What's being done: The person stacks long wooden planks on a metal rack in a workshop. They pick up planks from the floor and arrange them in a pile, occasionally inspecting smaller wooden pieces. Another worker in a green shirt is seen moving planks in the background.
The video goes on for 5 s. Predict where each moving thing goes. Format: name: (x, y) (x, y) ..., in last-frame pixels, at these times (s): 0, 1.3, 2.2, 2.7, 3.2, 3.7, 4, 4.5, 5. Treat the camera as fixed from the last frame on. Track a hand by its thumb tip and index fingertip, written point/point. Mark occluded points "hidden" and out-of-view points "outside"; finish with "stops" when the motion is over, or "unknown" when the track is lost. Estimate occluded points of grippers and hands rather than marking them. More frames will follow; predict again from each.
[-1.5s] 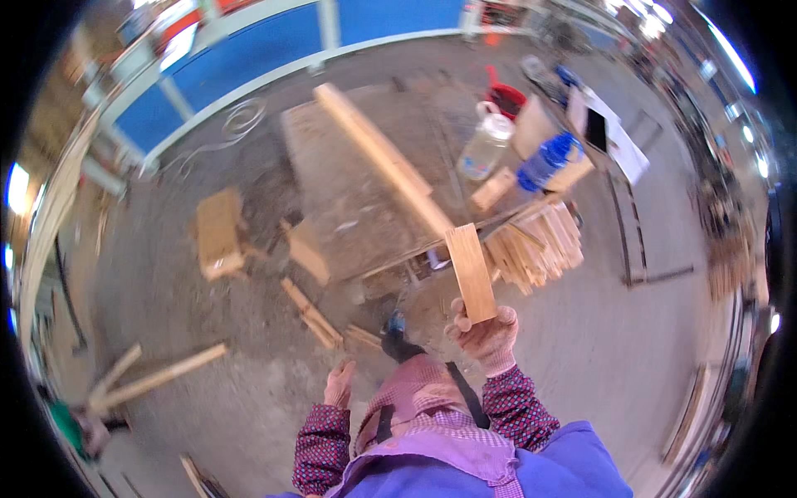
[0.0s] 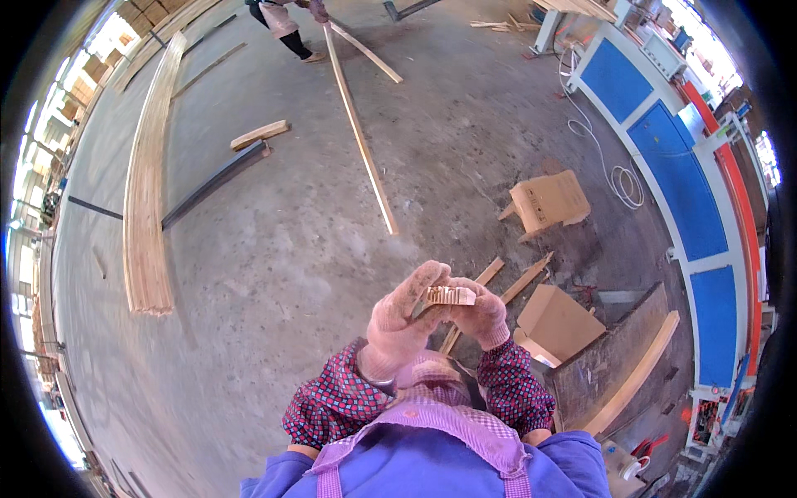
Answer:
short finger-jointed wooden block: (451, 296) (338, 202) (353, 299) (361, 308) (383, 253) (480, 249) (465, 249) (385, 146) (432, 139)
left hand: (444, 311)/(435, 270) (307, 191)/(302, 194) (327, 301)/(321, 306) (330, 306)/(325, 318) (379, 261)/(376, 274) (383, 230)/(385, 227) (390, 219)/(390, 214) (393, 159)/(402, 167) (432, 154)/(437, 159)
right hand: (482, 299)/(443, 282) (358, 209)/(349, 208) (372, 294)/(364, 288) (390, 322)/(379, 304) (406, 257)/(392, 261) (489, 255)/(479, 255) (476, 256)/(466, 255) (402, 162)/(397, 165) (434, 163)/(427, 166)

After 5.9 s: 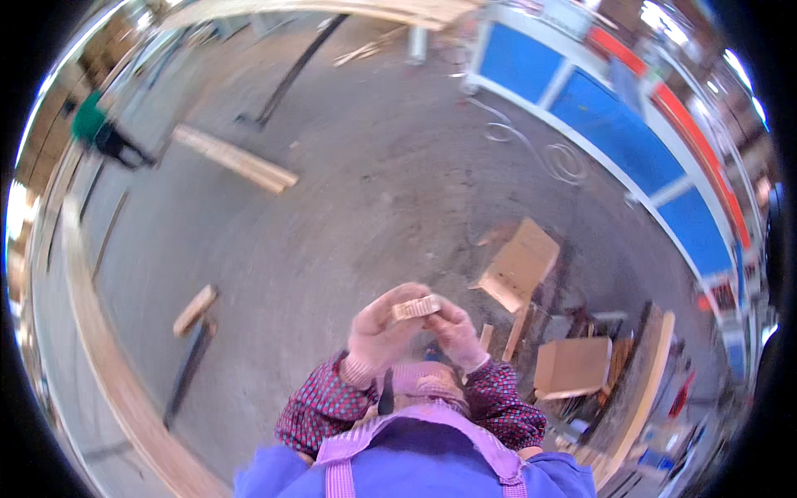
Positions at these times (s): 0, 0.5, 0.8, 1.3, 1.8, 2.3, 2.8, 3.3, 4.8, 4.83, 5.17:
short finger-jointed wooden block: (416, 309) (461, 299) (503, 312) (479, 241) (455, 181) (316, 117) (228, 120) (152, 143) (102, 147) (100, 149) (88, 158)
left hand: (415, 317)/(412, 289) (464, 289)/(465, 290) (527, 299)/(519, 300) (529, 277)/(525, 268) (448, 171)/(445, 158) (318, 110)/(308, 107) (226, 110)/(213, 112) (146, 139)/(138, 138) (97, 146)/(98, 147) (96, 147)/(97, 149) (86, 159)/(86, 162)
right hand: (420, 316)/(413, 295) (441, 325)/(476, 304) (484, 329)/(501, 312) (502, 325)/(512, 305) (437, 207)/(450, 202) (321, 139)/(322, 125) (234, 128)/(231, 126) (151, 152)/(154, 154) (106, 148)/(105, 146) (105, 149)/(104, 147) (91, 152)/(90, 155)

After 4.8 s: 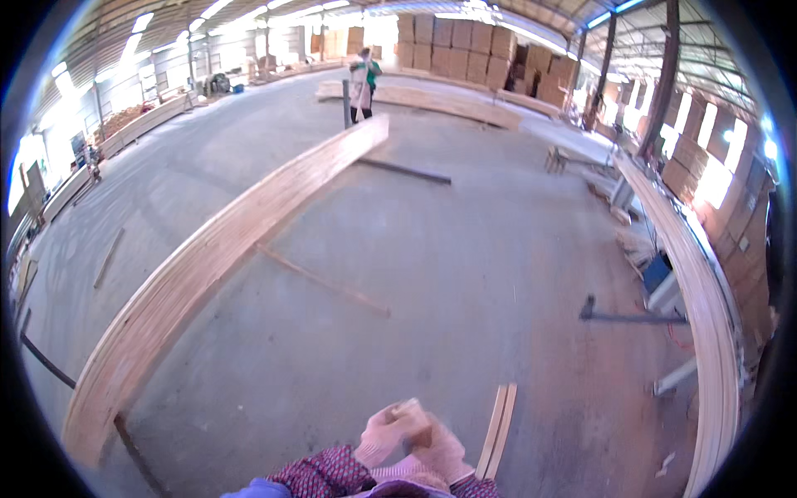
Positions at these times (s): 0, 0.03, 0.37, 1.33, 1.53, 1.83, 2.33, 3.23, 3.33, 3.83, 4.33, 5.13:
short finger-jointed wooden block: (416, 423) (412, 408) (399, 312) (400, 185) (393, 170) (394, 155) (391, 144) (387, 129) (385, 127) (378, 126) (402, 144) hidden
left hand: (412, 414)/(413, 406) (411, 400)/(411, 393) (392, 308)/(390, 307) (397, 181)/(395, 182) (391, 165)/(389, 167) (393, 150)/(391, 152) (390, 139)/(388, 141) (385, 126)/(383, 127) (383, 124)/(382, 126) (376, 125)/(374, 128) (368, 128)/(363, 133) (374, 123)/(374, 126)
right hand: (412, 444)/(424, 416) (412, 432)/(423, 403) (411, 330)/(410, 307) (404, 191)/(402, 187) (398, 176)/(397, 172) (398, 161)/(397, 157) (395, 149)/(394, 148) (388, 131)/(388, 132) (387, 129)/(387, 129) (381, 126)/(379, 128) (402, 144)/(406, 146) (407, 140)/(409, 142)

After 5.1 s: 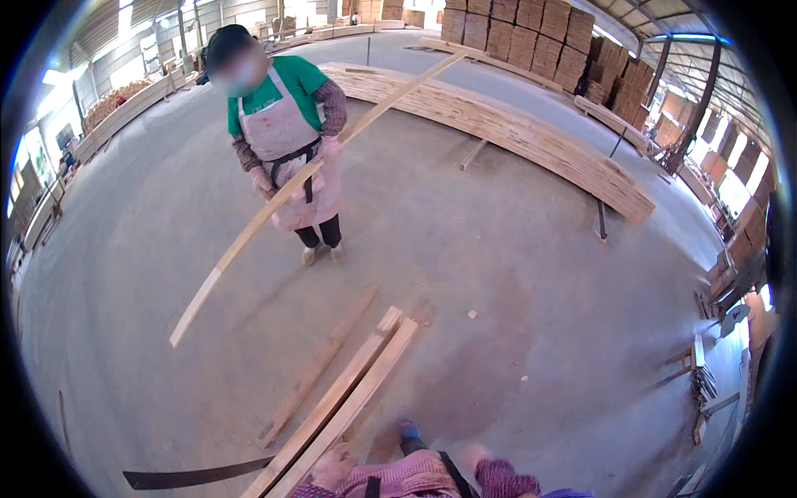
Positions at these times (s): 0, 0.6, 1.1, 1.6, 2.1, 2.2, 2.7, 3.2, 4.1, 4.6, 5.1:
bundle of long wooden planks: (349, 411) (349, 411) (349, 411) (326, 420) (332, 423) (331, 425) (327, 433) (319, 442) (315, 443) stops
left hand: (354, 459)/(353, 449) (354, 412)/(346, 409) (379, 422)/(371, 423) (391, 347)/(385, 347) (391, 347)/(378, 359) (389, 349)/(376, 362) (389, 351)/(378, 366) (387, 339)/(373, 354) (396, 343)/(392, 366) (397, 340)/(395, 363) (398, 348)/(401, 352)
right hand: (461, 448)/(465, 452) (405, 282)/(404, 285) (412, 311)/(412, 322) (407, 324)/(402, 323) (406, 318)/(408, 325) (410, 319)/(411, 325) (422, 311)/(421, 318) (441, 306)/(444, 314) (447, 301)/(448, 310) (444, 298)/(445, 307) (440, 295)/(440, 302)

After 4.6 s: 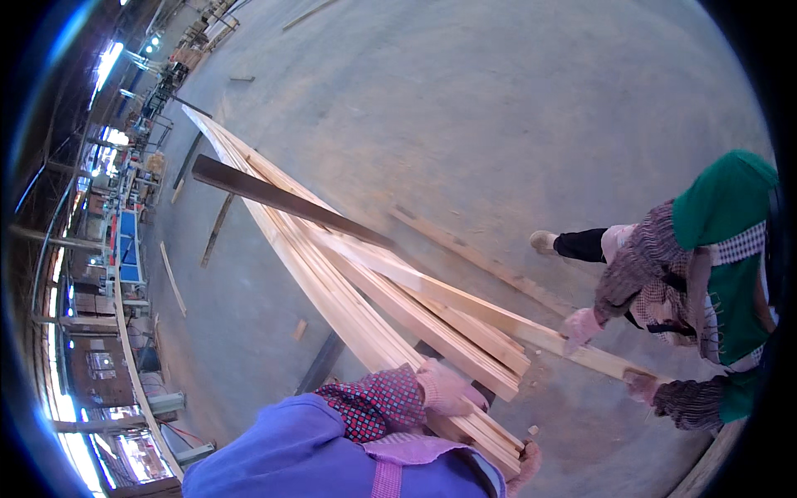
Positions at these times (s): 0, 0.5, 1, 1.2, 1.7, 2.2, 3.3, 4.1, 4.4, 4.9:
bundle of long wooden planks: (336, 305) (341, 304) (341, 302) (337, 299) (343, 297) (340, 293) (341, 294) (350, 326) (349, 323) (340, 315)
left hand: (472, 411)/(452, 396) (472, 400)/(473, 396) (473, 402)/(460, 389) (475, 399)/(458, 387) (478, 394)/(462, 383) (479, 393)/(460, 381) (481, 390)/(463, 378) (462, 390)/(447, 376) (463, 388)/(448, 373) (466, 392)/(455, 378)
right hand: (530, 448)/(521, 445) (536, 444)/(530, 440) (533, 443)/(526, 437) (537, 440)/(528, 435) (539, 435)/(531, 430) (540, 429)/(533, 432) (537, 425)/(532, 428) (518, 425)/(514, 421) (520, 421)/(515, 417) (522, 415)/(516, 413)

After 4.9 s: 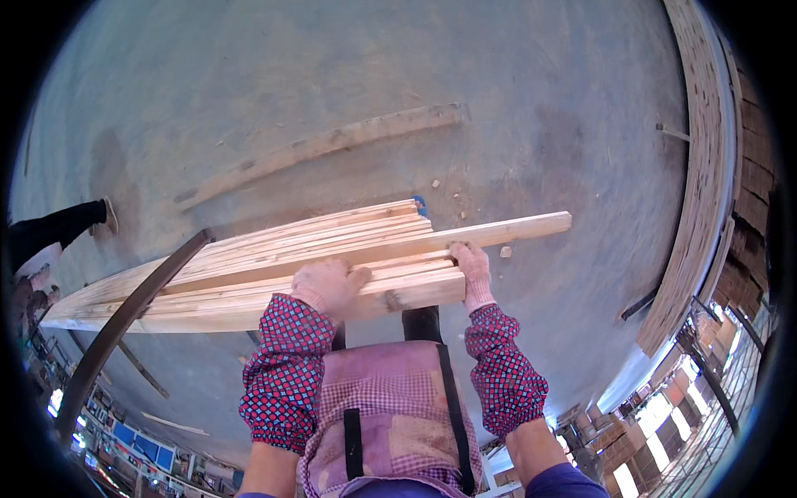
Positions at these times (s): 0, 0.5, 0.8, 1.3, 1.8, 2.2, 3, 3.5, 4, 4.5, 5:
bundle of long wooden planks: (243, 310) (244, 312) (237, 309) (222, 307) (163, 344) stops
left hand: (371, 282)/(355, 275) (374, 297)/(350, 260) (364, 307)/(342, 261) (367, 295)/(338, 255) (407, 341)/(376, 332) (361, 385)/(338, 365) (387, 385)/(388, 376) (422, 374)/(417, 365) (425, 408)/(422, 398) (420, 370)/(408, 356) (391, 366)/(382, 351)
right hand: (455, 246)/(448, 247) (449, 249)/(448, 247) (449, 257)/(451, 256) (447, 311)/(440, 307) (478, 315)/(480, 315) (428, 343)/(438, 335) (389, 379)/(394, 363) (425, 354)/(426, 340) (454, 267)/(450, 272) (423, 219)/(409, 230) (437, 222)/(430, 227)

